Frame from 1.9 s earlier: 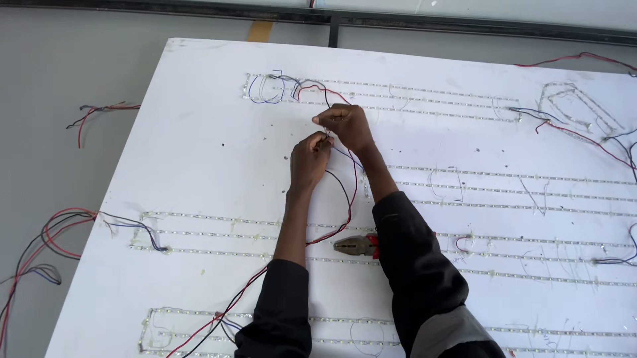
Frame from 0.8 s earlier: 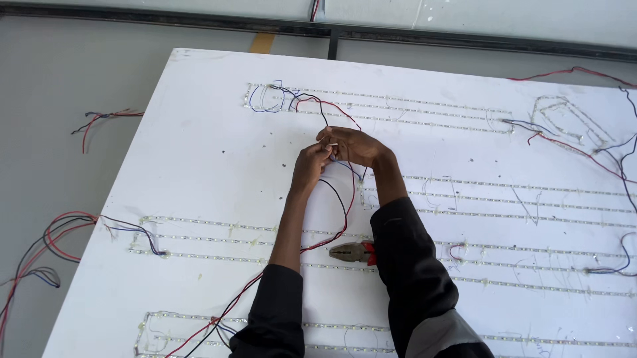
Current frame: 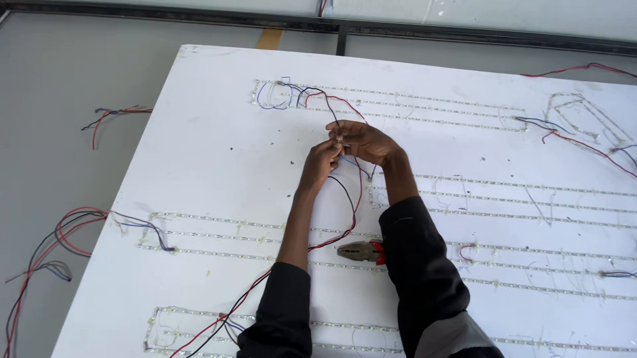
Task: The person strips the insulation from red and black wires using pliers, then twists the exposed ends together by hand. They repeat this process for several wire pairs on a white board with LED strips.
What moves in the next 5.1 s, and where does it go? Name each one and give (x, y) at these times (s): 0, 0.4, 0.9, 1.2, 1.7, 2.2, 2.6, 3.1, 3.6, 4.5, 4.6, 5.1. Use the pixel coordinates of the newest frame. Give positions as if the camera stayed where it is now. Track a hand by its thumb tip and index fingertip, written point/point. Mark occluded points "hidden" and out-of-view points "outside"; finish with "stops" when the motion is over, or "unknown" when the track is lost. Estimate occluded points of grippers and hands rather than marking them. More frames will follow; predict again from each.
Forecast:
left hand: (346, 144)/(350, 147) (342, 148)/(342, 161) (336, 147)/(339, 163) (341, 145)/(339, 159) (337, 147)/(339, 157) (331, 152)/(337, 163) (334, 154)/(335, 163) (333, 147)/(333, 144) (339, 144)/(340, 143) (334, 154)/(328, 149) (332, 153)/(325, 146) (332, 150)/(336, 147)
right hand: (329, 141)/(318, 127) (325, 142)/(320, 136) (329, 147)/(323, 143) (331, 139)/(316, 128) (334, 154)/(327, 150) (327, 143)/(325, 138) (325, 140)/(324, 139) (325, 133)/(322, 133) (336, 139)/(334, 136) (319, 138)/(322, 137) (319, 140)/(322, 140) (324, 138)/(323, 135)

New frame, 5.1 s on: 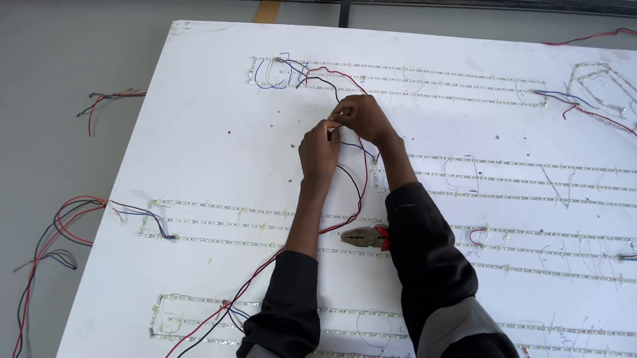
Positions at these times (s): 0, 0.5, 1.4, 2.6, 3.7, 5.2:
right hand: (326, 119)/(325, 116) (341, 111)/(342, 124) (332, 120)/(326, 119) (336, 128)/(337, 124) (332, 120)/(332, 116) (335, 107)/(332, 110)

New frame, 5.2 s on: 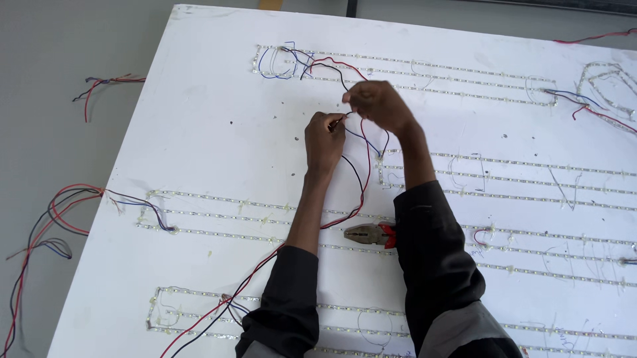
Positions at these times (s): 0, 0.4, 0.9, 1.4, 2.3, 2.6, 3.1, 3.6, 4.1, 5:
red wire bunch: (362, 122) (362, 122) (362, 122) (362, 122) (362, 122) (362, 122) (362, 122) (362, 122) (383, 104) (365, 127)
left hand: (340, 121)/(345, 117) (343, 122)/(347, 118) (340, 124)/(344, 123) (341, 122)/(344, 123) (338, 119)/(342, 118) (343, 121)/(346, 120) (344, 125)/(347, 124) (339, 125)/(341, 120) (328, 106)/(330, 95) (354, 125)/(357, 129)
right hand: (342, 100)/(338, 103) (347, 121)/(342, 117) (344, 116)/(344, 117) (350, 98)/(348, 104) (353, 126)/(336, 109) (344, 121)/(342, 117) (348, 115)/(340, 117) (383, 67)/(378, 63) (369, 94)/(368, 107) (350, 144)/(357, 146)

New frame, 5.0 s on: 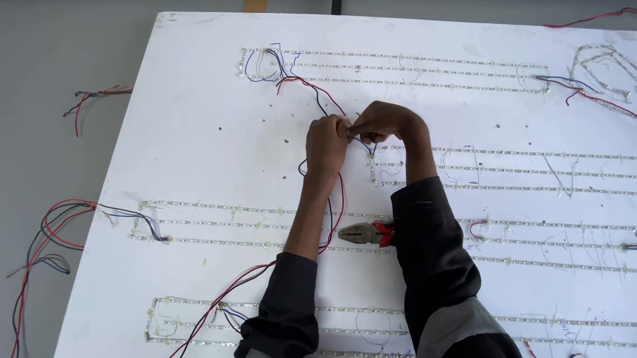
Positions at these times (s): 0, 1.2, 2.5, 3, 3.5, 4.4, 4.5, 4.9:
red wire bunch: (348, 127) (351, 115) (349, 117) (345, 111) (343, 112) (356, 114) stops
left hand: (344, 124)/(347, 128) (351, 122)/(353, 129) (352, 125)/(352, 133) (353, 118)/(350, 119) (344, 120)/(352, 125) (353, 125)/(352, 114) stops
right hand: (340, 143)/(348, 145) (344, 114)/(341, 111) (343, 123)/(346, 121) (339, 104)/(338, 98) (336, 111)/(337, 110) (333, 108)/(328, 95) (336, 104)/(328, 91) (350, 79)/(357, 93)

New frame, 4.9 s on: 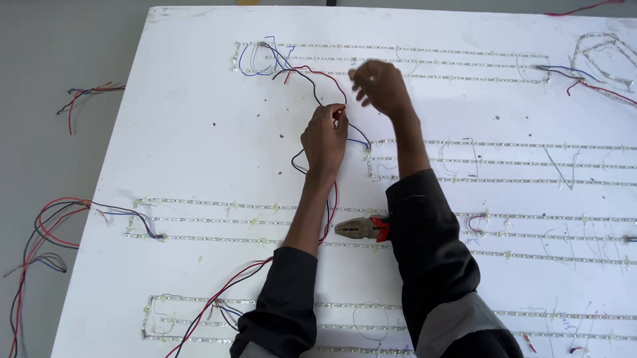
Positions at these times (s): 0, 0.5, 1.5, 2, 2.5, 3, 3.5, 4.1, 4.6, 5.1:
right hand: (343, 71)/(351, 85) (336, 115)/(337, 109) (332, 99)/(332, 100) (335, 103)/(336, 105) (329, 106)/(331, 98) (331, 108)/(336, 111) (336, 110)/(345, 111) (339, 112)/(341, 108) (325, 100)/(332, 97) (336, 106)/(348, 109)

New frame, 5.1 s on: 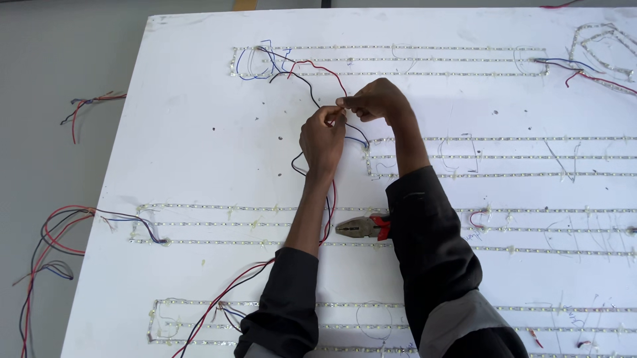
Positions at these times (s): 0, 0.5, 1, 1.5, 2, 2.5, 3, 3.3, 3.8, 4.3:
red wire bunch: (342, 106) (342, 106) (342, 110) (341, 105) (342, 107) (338, 107) (342, 107) (339, 109) (337, 114) (359, 155)
left hand: (340, 119)/(343, 116) (340, 115)/(344, 111) (341, 119)/(344, 115) (340, 115)/(345, 112) (340, 115)/(344, 112) (337, 115)/(342, 110) (342, 114)/(344, 108) (341, 118)/(343, 114) (339, 117)/(342, 117) (349, 200)/(350, 169)
right hand: (334, 106)/(346, 110) (344, 105)/(343, 105) (319, 105)/(330, 109) (337, 99)/(329, 96) (329, 101)/(329, 109) (348, 94)/(348, 102) (325, 95)/(327, 103) (319, 100)/(332, 104) (333, 97)/(342, 100) (358, 132)/(365, 133)

